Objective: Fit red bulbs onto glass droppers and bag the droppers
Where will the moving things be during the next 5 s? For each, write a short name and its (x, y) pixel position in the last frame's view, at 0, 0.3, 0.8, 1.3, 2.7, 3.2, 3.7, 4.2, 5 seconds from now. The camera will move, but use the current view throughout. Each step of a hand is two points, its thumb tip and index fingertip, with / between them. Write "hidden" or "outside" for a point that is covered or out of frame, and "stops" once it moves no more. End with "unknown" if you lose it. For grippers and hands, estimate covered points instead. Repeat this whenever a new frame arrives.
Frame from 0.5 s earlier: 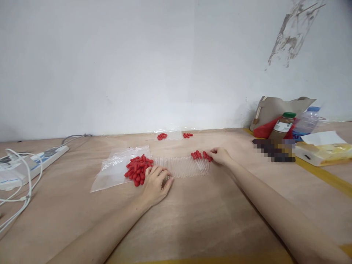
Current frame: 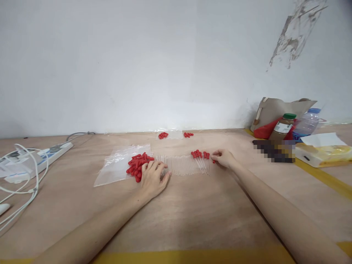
red rubber bulb: (215, 161) (215, 159) (212, 155) (213, 151) (186, 174) (186, 176) (186, 178) (183, 178) (215, 151)
clear glass dropper tube: hidden hidden hidden hidden (177, 174) (177, 176) (178, 178) (177, 178) (214, 162)
left hand: (168, 171)/(167, 169) (166, 162)/(164, 162) (176, 159)/(170, 159) unknown
right hand: (212, 157)/(212, 156) (213, 155)/(213, 153) (214, 153)/(214, 153) (212, 154)/(214, 152) (184, 177)/(180, 176) (185, 178)/(181, 178) (183, 180)/(183, 178) (181, 179)/(180, 177) (210, 151)/(211, 152)

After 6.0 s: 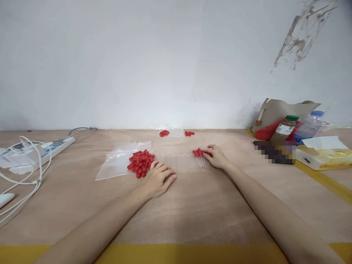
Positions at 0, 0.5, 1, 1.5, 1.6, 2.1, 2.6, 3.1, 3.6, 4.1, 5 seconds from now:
red rubber bulb: hidden hidden hidden hidden hidden hidden hidden (152, 157) (170, 167) (170, 169) (175, 179)
clear glass dropper tube: hidden hidden hidden hidden hidden hidden hidden (219, 150) (194, 161) (181, 168) (184, 179)
left hand: (175, 176)/(176, 175) (175, 176)/(176, 175) (175, 176)/(177, 175) (175, 176)/(177, 175) (175, 176)/(177, 175) (166, 168)/(165, 163) (157, 164)/(154, 162) (155, 158)/(156, 159) (167, 170)/(169, 164) (172, 173)/(174, 167) (178, 181)/(180, 182)
right hand: (205, 153)/(202, 150) (205, 156)/(201, 153) (205, 155)/(204, 151) (207, 155)/(210, 149) (208, 155)/(210, 151) (208, 159)/(209, 160) (206, 157)/(207, 161) (217, 150)/(216, 152) (197, 160)/(192, 159) (186, 172)/(181, 172) (190, 178)/(186, 180)

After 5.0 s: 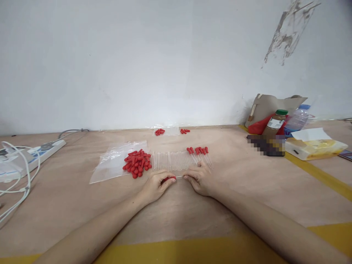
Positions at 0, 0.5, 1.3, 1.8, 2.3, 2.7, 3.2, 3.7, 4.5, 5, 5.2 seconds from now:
red rubber bulb: (172, 178) (171, 181) (206, 143) (205, 147) (205, 147) (205, 147) (205, 147) (205, 147) hidden hidden hidden
clear glass dropper tube: (181, 177) (181, 180) (212, 148) (209, 154) hidden hidden hidden hidden hidden hidden hidden
left hand: (175, 179)/(177, 181) (176, 183)/(177, 183) (171, 183)/(175, 171) (171, 182)/(176, 172) (172, 183)/(176, 173) (171, 182)/(176, 173) stops
right hand: (186, 176)/(183, 178) (184, 179)/(183, 184) (208, 148)/(211, 153) (204, 152)/(207, 155) (200, 157)/(202, 162) (200, 155)/(202, 160) (198, 156)/(202, 161) (199, 156)/(202, 159) (206, 152)/(208, 155) (199, 156)/(201, 160) (199, 156)/(202, 159)

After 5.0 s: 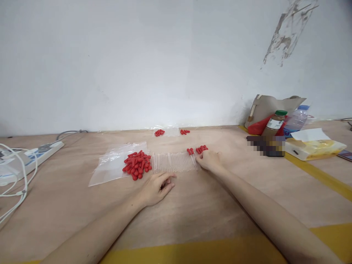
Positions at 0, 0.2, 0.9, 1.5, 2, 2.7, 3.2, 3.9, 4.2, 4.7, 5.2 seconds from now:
red rubber bulb: hidden hidden (149, 153) (149, 153) (167, 171) (169, 178) (169, 181) (179, 164) (204, 148) hidden hidden
clear glass dropper tube: hidden (197, 161) (182, 164) (185, 165) (179, 169) (179, 176) (179, 179) (188, 170) hidden hidden hidden
left hand: (173, 184)/(177, 178) (172, 181)/(175, 177) (150, 155)/(151, 156) (152, 153)/(153, 151) (169, 173)/(166, 168) (172, 178)/(173, 179) (173, 182)/(174, 182) (171, 181)/(173, 171) (171, 184)/(175, 176) (171, 183)/(175, 181) (171, 184)/(174, 183)
right hand: (199, 157)/(201, 161) (199, 157)/(202, 160) (192, 167)/(188, 168) (192, 168)/(185, 166) (186, 171)/(182, 172) (185, 175)/(180, 176) (186, 179)/(187, 185) (191, 169)/(192, 174) (202, 151)/(205, 158) (200, 154)/(205, 157) (199, 157)/(200, 160)

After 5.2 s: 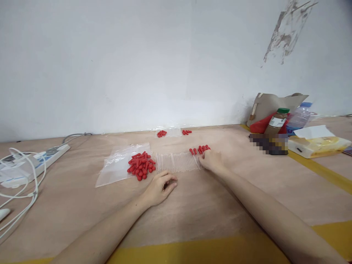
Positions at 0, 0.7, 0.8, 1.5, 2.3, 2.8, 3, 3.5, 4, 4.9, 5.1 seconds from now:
red rubber bulb: hidden hidden hidden (136, 149) (174, 174) (173, 174) (173, 178) (174, 182) (173, 182) (209, 150) (209, 150)
clear glass dropper tube: (200, 161) (201, 157) (199, 157) (188, 166) (184, 172) (182, 174) (182, 178) (184, 180) (183, 180) (213, 158) (214, 158)
left hand: (176, 184)/(179, 182) (168, 171)/(166, 175) (148, 154)/(148, 155) (140, 152)/(138, 152) (177, 179)/(169, 179) (176, 178)/(177, 174) (176, 179)/(178, 178) (178, 184)/(180, 184) stops
right hand: (202, 156)/(203, 160) (201, 152)/(202, 157) (199, 153)/(198, 155) (194, 169)/(189, 169) (190, 174)/(188, 174) (188, 176)/(186, 177) (187, 179)/(184, 180) (188, 179)/(187, 182) (185, 180)/(187, 184) (209, 153)/(212, 159) (207, 154)/(212, 160)

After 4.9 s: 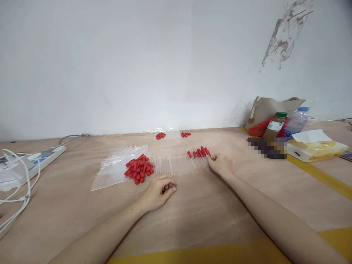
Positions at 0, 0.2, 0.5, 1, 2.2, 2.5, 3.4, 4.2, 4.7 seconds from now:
red rubber bulb: hidden hidden hidden hidden (157, 157) (170, 178) (172, 184) stops
clear glass dropper tube: hidden hidden hidden (197, 166) (186, 175) (182, 173) (181, 181) (180, 185) (182, 185)
left hand: (176, 188)/(179, 187) (175, 188)/(179, 187) (175, 188)/(179, 187) (176, 189)/(179, 188) (157, 160)/(159, 160) (171, 180)/(174, 176) (174, 184)/(177, 186) (174, 189)/(176, 190) (173, 188)/(175, 176)
right hand: (208, 156)/(211, 162) (206, 157)/(211, 163) (203, 158)/(205, 163) (197, 159)/(199, 161) (194, 178)/(190, 178) (190, 175)/(186, 176) (186, 180)/(181, 181) (184, 185)/(184, 190) (187, 183)/(187, 184)

